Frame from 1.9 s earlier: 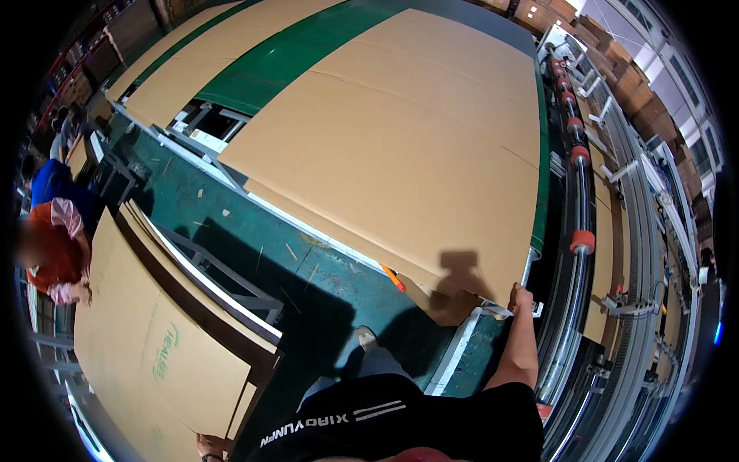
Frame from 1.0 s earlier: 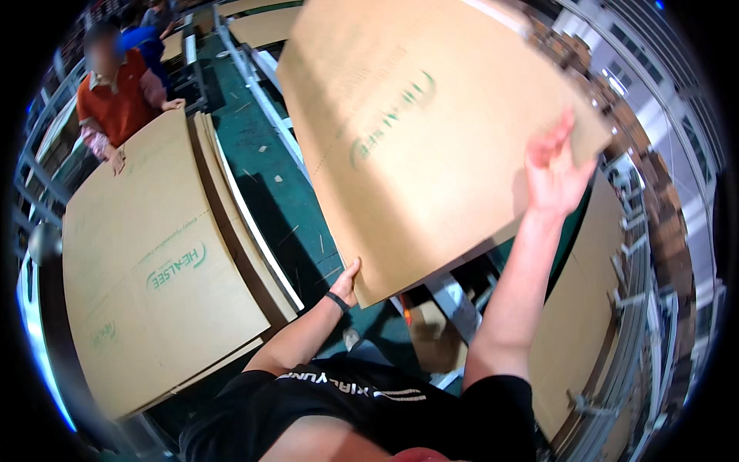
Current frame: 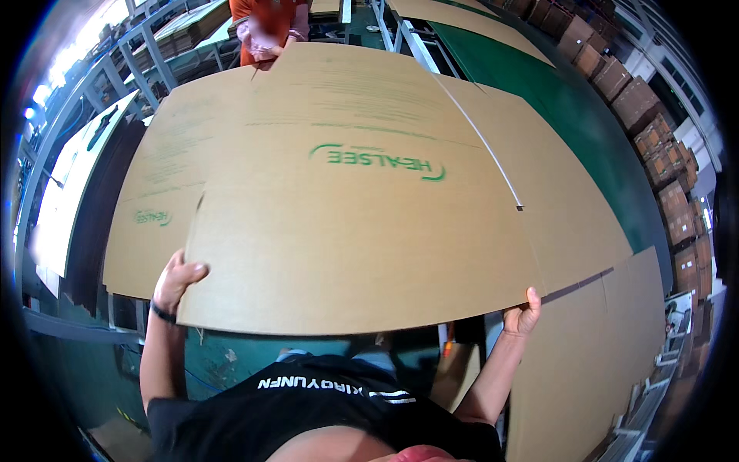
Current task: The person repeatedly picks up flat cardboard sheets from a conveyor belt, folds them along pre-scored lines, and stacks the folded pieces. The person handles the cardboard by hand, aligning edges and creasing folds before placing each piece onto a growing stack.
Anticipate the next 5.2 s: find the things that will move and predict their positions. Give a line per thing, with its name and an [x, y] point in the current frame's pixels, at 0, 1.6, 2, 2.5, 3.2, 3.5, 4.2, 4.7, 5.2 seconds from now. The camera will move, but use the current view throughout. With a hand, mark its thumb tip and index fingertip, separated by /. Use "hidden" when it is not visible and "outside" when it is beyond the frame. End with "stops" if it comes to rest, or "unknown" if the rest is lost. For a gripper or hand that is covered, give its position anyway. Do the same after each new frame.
large brown HEALSEE cardboard sheet: [387, 191] [195, 210] [199, 222] [194, 207] [195, 200] [197, 200] [225, 199] [164, 223] [178, 231]
left hand: [201, 269]/[212, 249] [260, 323]/[260, 321] [258, 338]/[260, 336] [252, 334]/[253, 331] [243, 327]/[245, 325] [237, 326]/[239, 324] [210, 319]/[209, 316] stops
right hand: [524, 291]/[525, 274] [271, 275]/[273, 258] [265, 274]/[280, 257] [268, 277]/[273, 259] [270, 282]/[273, 264] [270, 285]/[272, 268] [473, 284]/[477, 281] [245, 313]/[230, 290] [227, 309]/[217, 297]

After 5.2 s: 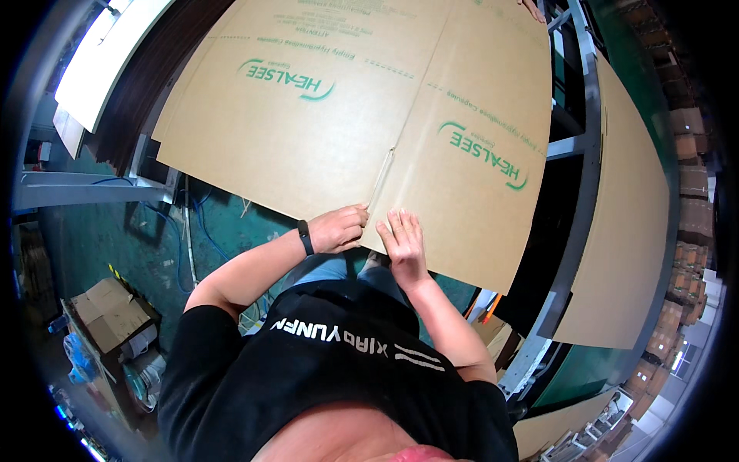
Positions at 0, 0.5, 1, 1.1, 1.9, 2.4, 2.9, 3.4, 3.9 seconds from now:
large brown HEALSEE cardboard sheet: [375, 121] [389, 92] [382, 105] [377, 104] [495, 130] [454, 98] [504, 129] stops
large brown HEALSEE cardboard sheet: [624, 219] [624, 219] [624, 219] [624, 219] [624, 219] [601, 326] [643, 337] [659, 330] [645, 295]
left hand: [359, 245]/[360, 235] [354, 243]/[373, 213] [359, 244]/[379, 217] [355, 243]/[375, 217] [339, 232]/[357, 199] [337, 201]/[332, 192] [502, 217]/[516, 206] [556, 296]/[555, 296] [582, 264]/[581, 251]
right hand: [392, 240]/[384, 221] [491, 212]/[509, 198] [548, 189]/[536, 192] [544, 188]/[536, 200] [534, 225]/[547, 217] [511, 404]/[502, 409] [562, 311]/[566, 306] [631, 394]/[645, 374] [592, 323]/[587, 317]

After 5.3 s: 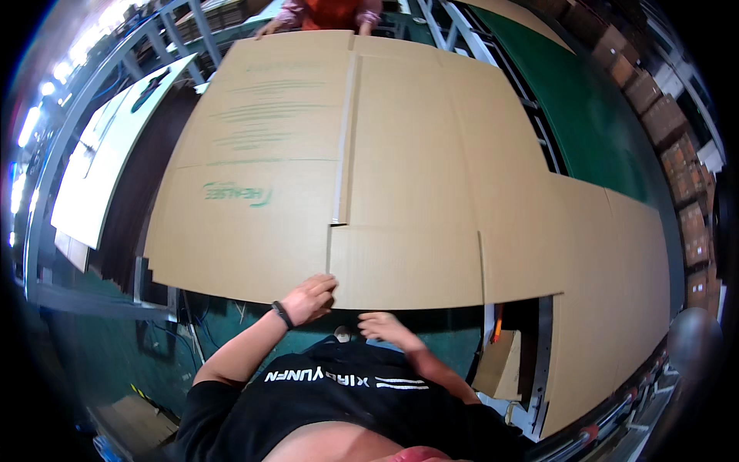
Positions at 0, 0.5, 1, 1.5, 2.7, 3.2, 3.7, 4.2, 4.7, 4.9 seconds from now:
large brown HEALSEE cardboard sheet: [364, 173] [368, 156] [284, 179] [289, 184] [309, 200] [305, 178] [307, 170] [326, 162] [328, 159] [332, 146]
left hand: [328, 310]/[331, 297] [301, 286]/[303, 274] [309, 283]/[309, 273] [307, 285]/[308, 266] [278, 288]/[299, 288] [304, 291]/[309, 259] [305, 290]/[309, 261] [300, 295]/[305, 264] [273, 291]/[272, 267] [288, 289]/[279, 267]
right hand: [367, 323]/[363, 318] [563, 256]/[562, 250] [382, 258]/[358, 231] [346, 269]/[337, 248] [475, 175]/[481, 190] [454, 167]/[458, 184] [447, 168]/[454, 180] [443, 175]/[452, 184] [479, 178]/[481, 176] [525, 170]/[534, 169]

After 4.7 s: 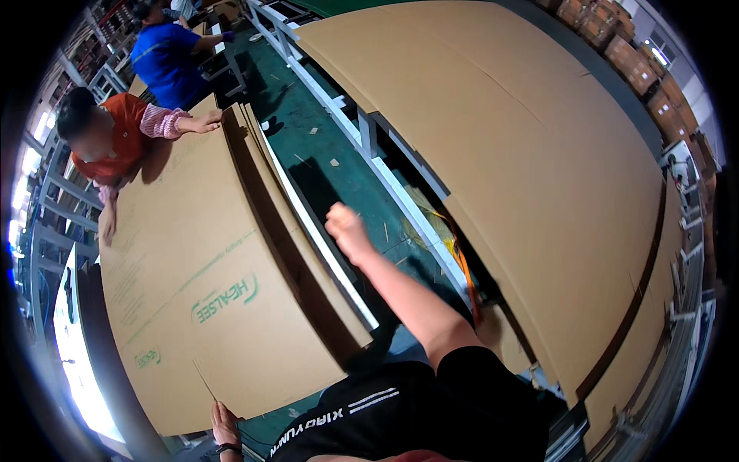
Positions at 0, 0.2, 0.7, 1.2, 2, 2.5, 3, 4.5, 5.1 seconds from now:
large brown HEALSEE cardboard sheet: [566, 225] [566, 225] [566, 225] [564, 215] [547, 216] [539, 164] [569, 140] [203, 318] [226, 302]
left hand: [234, 418]/[221, 402] [241, 415]/[225, 399] [252, 395]/[230, 383] [255, 369]/[233, 354] [251, 395]/[235, 387] [256, 382]/[235, 372] [494, 268]/[488, 265] [141, 434]/[133, 427] [252, 423]/[236, 407]
right hand: [329, 222]/[330, 216] [393, 156]/[407, 144] [481, 200]/[488, 183] [545, 363]/[557, 356] [562, 386]/[560, 394] [514, 278]/[503, 264] [714, 258]/[714, 213] [275, 442]/[273, 442] [369, 358]/[364, 353]

